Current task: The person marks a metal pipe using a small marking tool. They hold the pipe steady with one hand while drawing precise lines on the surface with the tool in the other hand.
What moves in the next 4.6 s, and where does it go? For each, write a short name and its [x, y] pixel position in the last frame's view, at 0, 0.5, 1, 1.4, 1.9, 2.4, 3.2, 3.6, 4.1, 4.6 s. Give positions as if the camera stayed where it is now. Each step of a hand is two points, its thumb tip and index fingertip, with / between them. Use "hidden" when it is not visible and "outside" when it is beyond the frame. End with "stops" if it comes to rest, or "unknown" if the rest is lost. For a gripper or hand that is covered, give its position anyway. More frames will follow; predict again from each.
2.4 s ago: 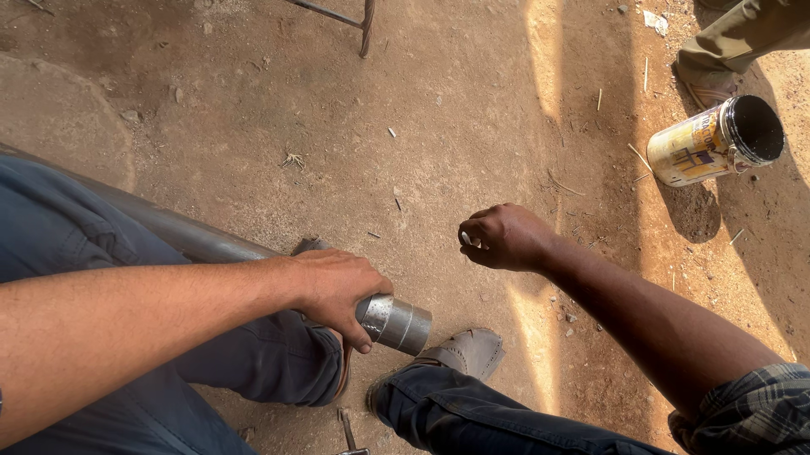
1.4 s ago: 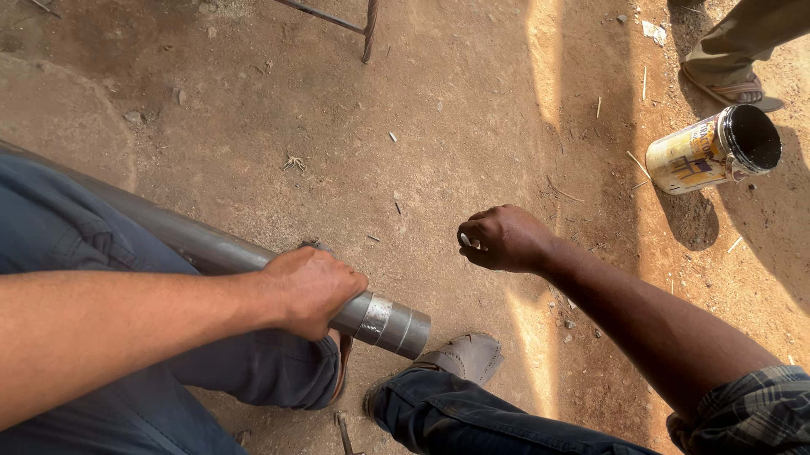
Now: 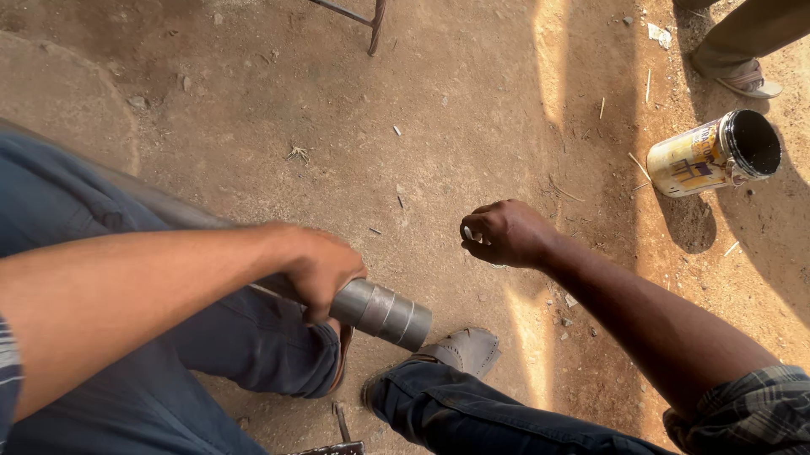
long metal pipe: [202, 224] [199, 220] [204, 226] [204, 226] [205, 227] [204, 228] [204, 229] [221, 242] [209, 244] [205, 245]
white chalk marking stick: [468, 233] [475, 238] [474, 238] [475, 239] [474, 239] [473, 239] [472, 240] [431, 244] [395, 261] [396, 261]
left hand: [312, 322]/[346, 299] [327, 337]/[362, 295] [364, 344]/[376, 300] [367, 342]/[373, 301] [366, 342]/[373, 302] [366, 341]/[373, 301] [360, 352]/[381, 286] [363, 430]/[378, 346] [365, 437]/[373, 332] [374, 438]/[376, 338]
right hand: [466, 239]/[473, 240] [470, 243]/[476, 243] [470, 246]/[475, 244] [471, 245]/[475, 244] [470, 246]/[475, 244] [470, 246]/[475, 244] [466, 248]/[472, 247] [421, 259]/[423, 256] [381, 285]/[385, 278] [382, 283]/[384, 276]

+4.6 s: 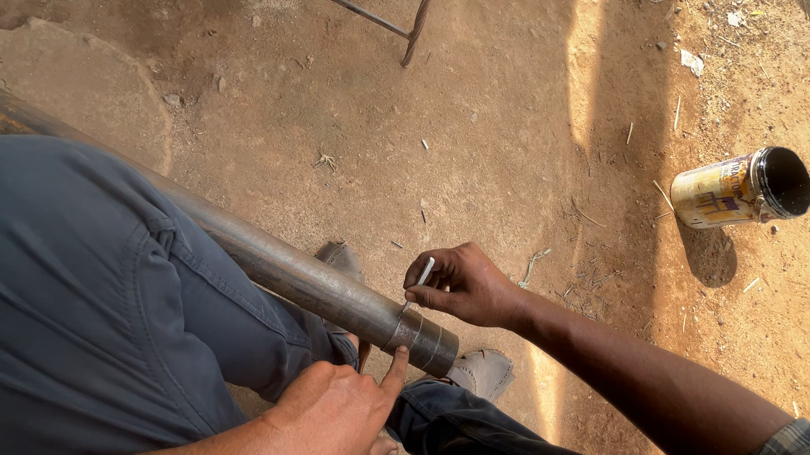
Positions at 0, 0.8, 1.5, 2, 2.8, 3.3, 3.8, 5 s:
white chalk marking stick: [423, 277] [419, 277] [417, 288] [417, 289] [416, 281] [433, 252] [416, 273] [416, 278]
left hand: [387, 453]/[394, 351] outside/[394, 352] [393, 450]/[395, 353] [380, 449]/[393, 351] [380, 450]/[393, 354] [385, 372]/[367, 294] [380, 369]/[357, 309] [382, 370]/[357, 306]
right hand: [407, 298]/[409, 290] [407, 294]/[411, 291] [404, 306]/[406, 300] [402, 307]/[404, 300] [404, 299]/[407, 294] [418, 263]/[421, 260] [402, 289]/[406, 287] [404, 292]/[407, 292]

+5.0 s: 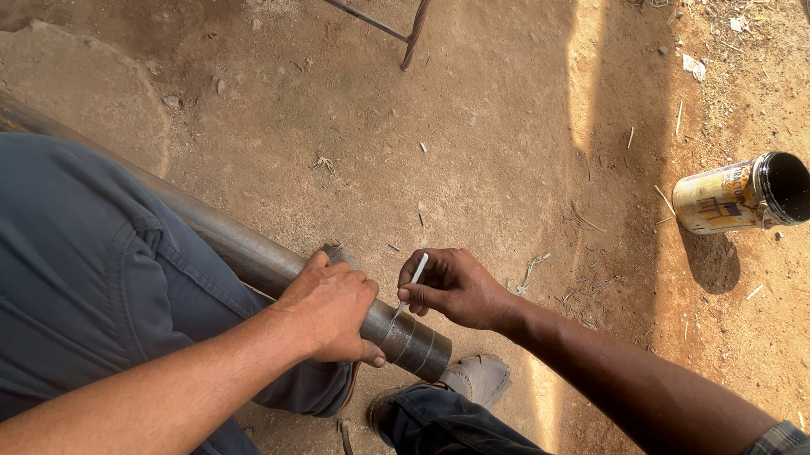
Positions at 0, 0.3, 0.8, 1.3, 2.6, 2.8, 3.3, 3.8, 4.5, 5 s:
long metal pipe: [235, 248] [235, 247] [234, 247] [235, 248] [225, 243] [226, 243] [229, 242] [224, 232] stops
white chalk marking stick: [414, 278] [416, 272] [412, 280] [411, 274] [411, 285] [403, 296] [434, 265] [440, 253] [425, 262] [417, 271]
left hand: [378, 370]/[355, 305] [379, 371]/[356, 304] [379, 372]/[355, 305] [378, 373]/[356, 306] [377, 372]/[353, 303] [376, 372]/[354, 303] [377, 373]/[357, 304] [341, 321]/[361, 298] [350, 370]/[348, 292] [383, 362]/[353, 291]
right hand: [402, 293]/[405, 292] [403, 283]/[407, 282] [400, 295]/[405, 293] [399, 284]/[403, 283] [397, 301]/[403, 294] [391, 312]/[394, 307] [418, 278]/[423, 276] [424, 267]/[430, 262] [412, 274]/[415, 271] [404, 286]/[406, 282]

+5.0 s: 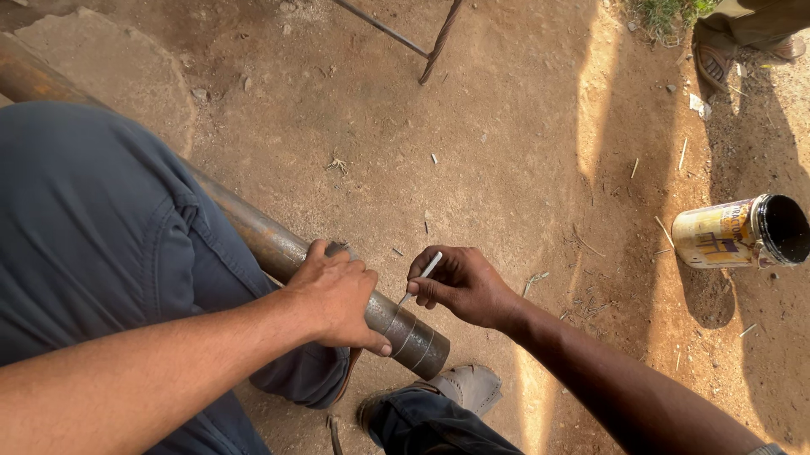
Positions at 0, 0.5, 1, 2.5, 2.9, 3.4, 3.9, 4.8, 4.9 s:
white chalk marking stick: [424, 274] [424, 280] [418, 285] [422, 281] [423, 278] [405, 299] [426, 278] [406, 303] [412, 297]
right hand: [411, 288]/[413, 285] [409, 294]/[413, 290] [404, 301]/[406, 298] [406, 298]/[409, 292] [405, 295]/[410, 291] [396, 313]/[400, 307] [406, 295]/[411, 292] [396, 316]/[399, 312] [399, 312]/[402, 308]

